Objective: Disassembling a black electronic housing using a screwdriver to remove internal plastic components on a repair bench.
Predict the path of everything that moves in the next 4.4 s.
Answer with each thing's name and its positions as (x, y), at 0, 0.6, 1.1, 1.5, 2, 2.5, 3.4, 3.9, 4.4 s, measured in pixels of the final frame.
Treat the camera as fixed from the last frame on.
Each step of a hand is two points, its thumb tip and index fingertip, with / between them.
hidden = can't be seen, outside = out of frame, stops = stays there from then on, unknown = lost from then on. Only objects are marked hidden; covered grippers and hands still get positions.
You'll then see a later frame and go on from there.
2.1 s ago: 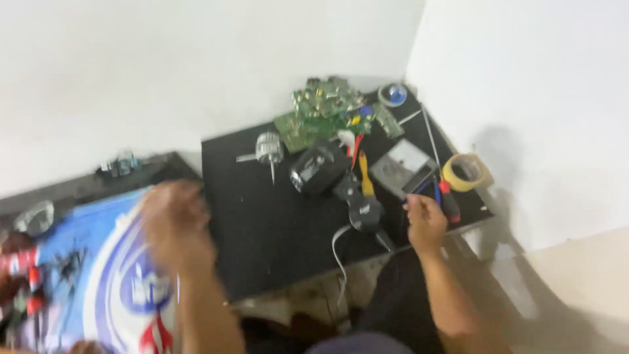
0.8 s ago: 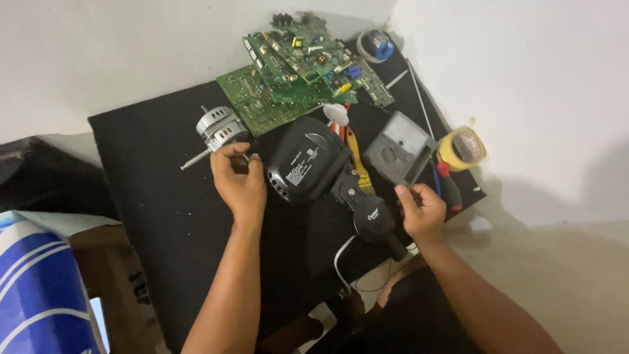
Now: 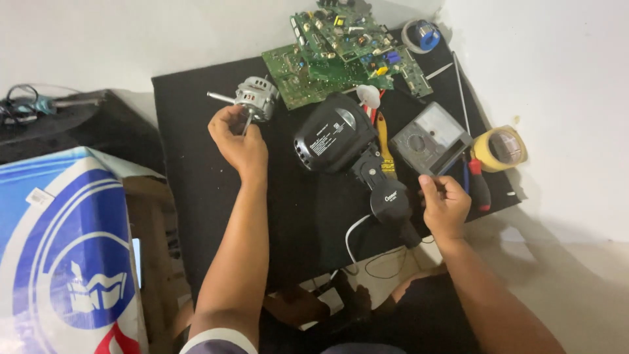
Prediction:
black fan motor housing with neck bracket: (346, 146) (346, 146) (346, 146) (346, 146) (346, 146) (341, 141) (334, 139) (335, 153) (331, 154)
white plastic shaft knob: (369, 96) (369, 96) (369, 96) (369, 96) (369, 96) (371, 97) (382, 110) (387, 125) (386, 126)
left hand: (250, 130)/(239, 112) (214, 108)/(193, 95) (208, 109)/(202, 98) (214, 104)/(190, 94) (290, 132)/(278, 115) (326, 164)/(301, 99) (326, 156)/(304, 106) (323, 150)/(309, 113) (301, 129)/(306, 110)

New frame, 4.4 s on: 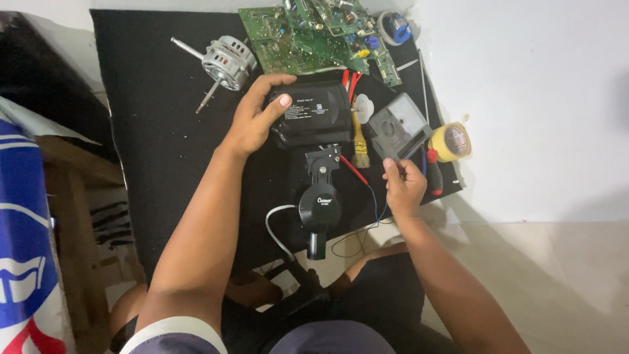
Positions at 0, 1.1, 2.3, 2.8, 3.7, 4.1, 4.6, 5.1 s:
black fan motor housing with neck bracket: (313, 129) (313, 130) (315, 130) (315, 128) (315, 128) (315, 128) (313, 133) (305, 154)
white plastic shaft knob: (363, 108) (363, 107) (363, 108) (362, 107) (362, 107) (362, 107) (361, 110) (364, 147)
left hand: (288, 97)/(291, 78) (304, 127)/(293, 78) (292, 101)/(295, 83) (271, 80)/(282, 77) (271, 79)/(260, 107) (271, 79)/(266, 98) (298, 128)/(296, 89) (293, 139)/(305, 105)
right hand: (388, 160)/(386, 169) (387, 161)/(386, 171) (387, 161)/(386, 170) (387, 162)/(386, 170) (388, 161)/(386, 170) (388, 161)/(386, 169) (390, 162)/(387, 169) (363, 172)/(378, 152)

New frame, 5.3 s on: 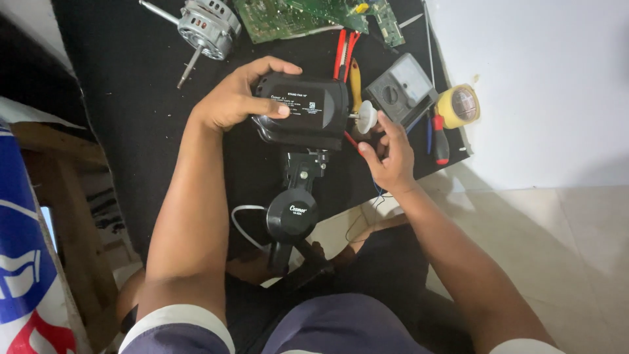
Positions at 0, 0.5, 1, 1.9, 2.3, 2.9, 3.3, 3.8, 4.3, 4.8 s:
right hand: (362, 145)/(380, 116) (360, 145)/(379, 114) (358, 147)/(376, 115) (356, 146)/(368, 131) (357, 145)/(370, 125) (360, 144)/(369, 129) (356, 147)/(369, 130) (356, 146)/(372, 130) (356, 143)/(376, 116) (356, 142)/(369, 122)

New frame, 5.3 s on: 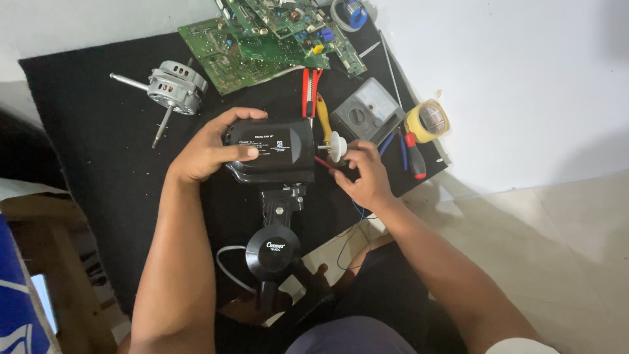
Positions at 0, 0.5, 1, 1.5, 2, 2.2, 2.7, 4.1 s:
right hand: (336, 170)/(344, 157) (338, 168)/(346, 151) (336, 168)/(347, 143) (335, 169)/(342, 151) (328, 175)/(344, 151) (330, 177)/(346, 152) stops

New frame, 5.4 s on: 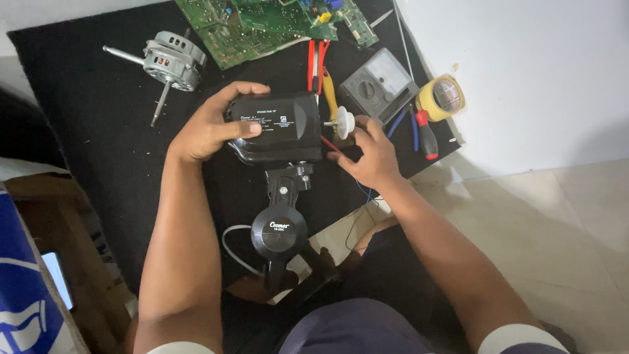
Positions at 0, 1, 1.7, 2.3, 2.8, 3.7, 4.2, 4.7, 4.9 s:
left hand: (264, 136)/(267, 94) (263, 135)/(266, 92) (264, 137)/(267, 93) (264, 137)/(267, 95) (217, 99)/(218, 96) (262, 191)/(251, 176) (257, 188)/(255, 180) (272, 191)/(268, 184) (267, 200)/(262, 194)
right hand: (335, 153)/(349, 128) (335, 149)/(350, 126) (334, 151)/(351, 132) (338, 149)/(358, 116) (337, 154)/(348, 145) (359, 163)/(372, 170) (350, 163)/(361, 166) (355, 167)/(367, 167) (348, 164)/(358, 163)

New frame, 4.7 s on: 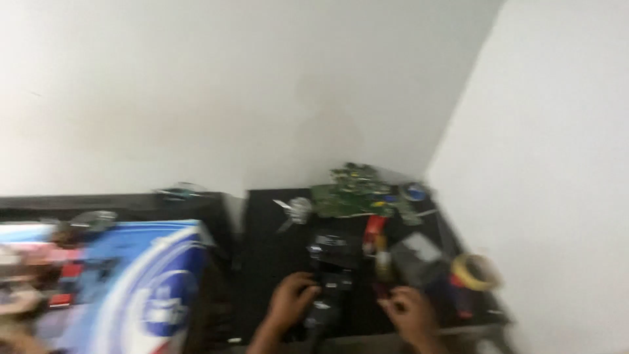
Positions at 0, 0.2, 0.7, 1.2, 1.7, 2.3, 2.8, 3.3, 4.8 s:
black fan motor housing with neck bracket: (334, 262) (334, 262) (334, 262) (334, 262) (334, 262) (334, 263) (326, 270) (314, 262) (317, 263)
white plastic shaft knob: (378, 261) (378, 261) (378, 261) (378, 261) (378, 261) (378, 261) (374, 283) (372, 281) (373, 288)
red multimeter test probe: (381, 292) (381, 292) (381, 292) (381, 292) (381, 292) (353, 349) hidden hidden hidden
left hand: (317, 288)/(317, 285) (312, 290)/(311, 286) (316, 295)/(314, 290) (318, 294)/(317, 290) (317, 293)/(316, 291) (335, 331)/(319, 292) (330, 319)/(327, 286) (361, 279)/(360, 269) (369, 281)/(361, 278)
right hand: (381, 301)/(392, 305) (378, 299)/(387, 302) outside/(381, 340) outside outside (369, 315)/(372, 312) (368, 298)/(382, 274) (369, 290)/(379, 276) (380, 286)/(377, 290)

